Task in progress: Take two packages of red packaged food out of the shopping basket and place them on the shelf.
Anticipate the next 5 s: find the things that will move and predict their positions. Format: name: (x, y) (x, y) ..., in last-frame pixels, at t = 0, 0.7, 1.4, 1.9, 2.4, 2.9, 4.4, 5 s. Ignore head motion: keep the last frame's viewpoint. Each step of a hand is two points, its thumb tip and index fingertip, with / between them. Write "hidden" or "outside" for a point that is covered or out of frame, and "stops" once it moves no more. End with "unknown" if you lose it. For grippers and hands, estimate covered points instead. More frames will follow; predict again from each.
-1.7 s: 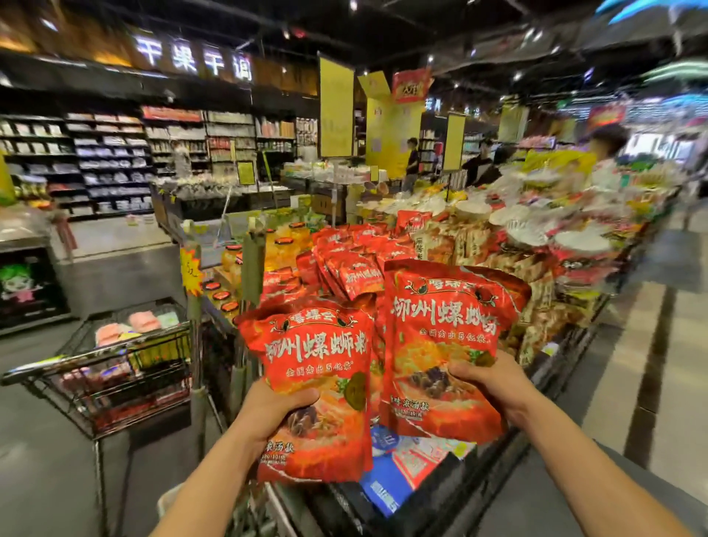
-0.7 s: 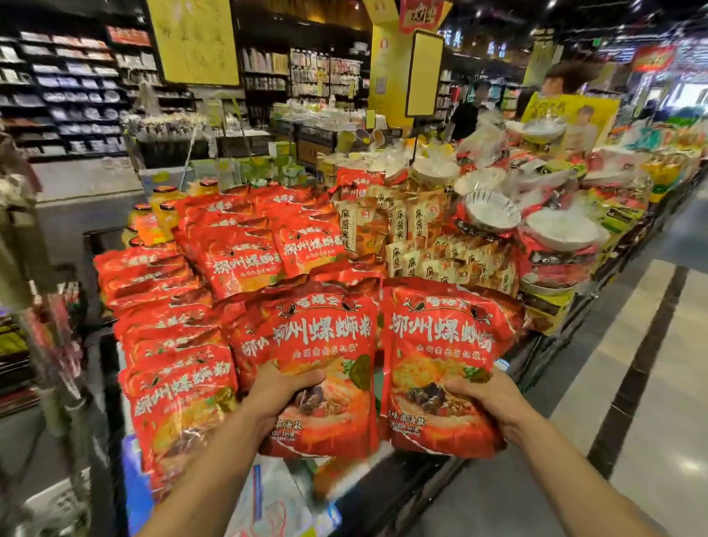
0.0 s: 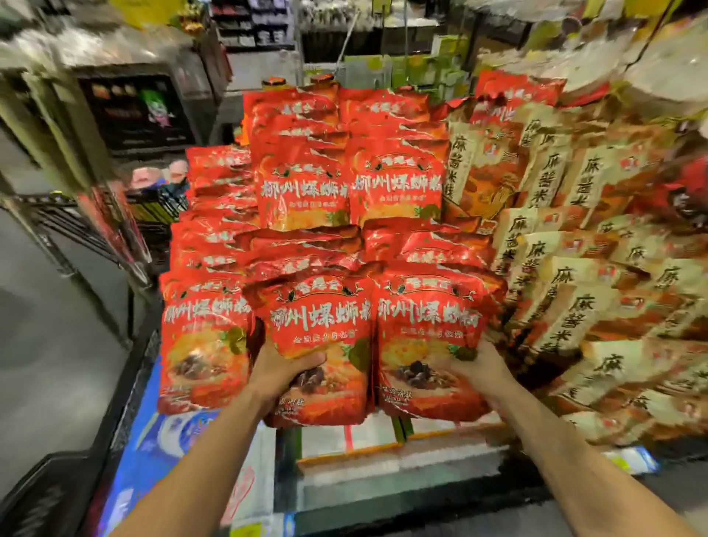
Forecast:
red noodle packet: (317, 347) (317, 350) (319, 350) (313, 361) stops
red noodle packet: hidden hidden hidden hidden outside outside (120, 536) outside
red noodle packet: hidden hidden hidden hidden outside outside (158, 532) outside
left hand: (329, 359)/(305, 335) (359, 365)/(351, 327) (353, 366)/(344, 328) (265, 333)/(226, 278) outside outside (99, 536)/outside outside
right hand: (430, 365)/(444, 336) (394, 366)/(412, 321) (399, 363)/(421, 321) (311, 317)/(328, 246) outside outside outside/(175, 533) outside

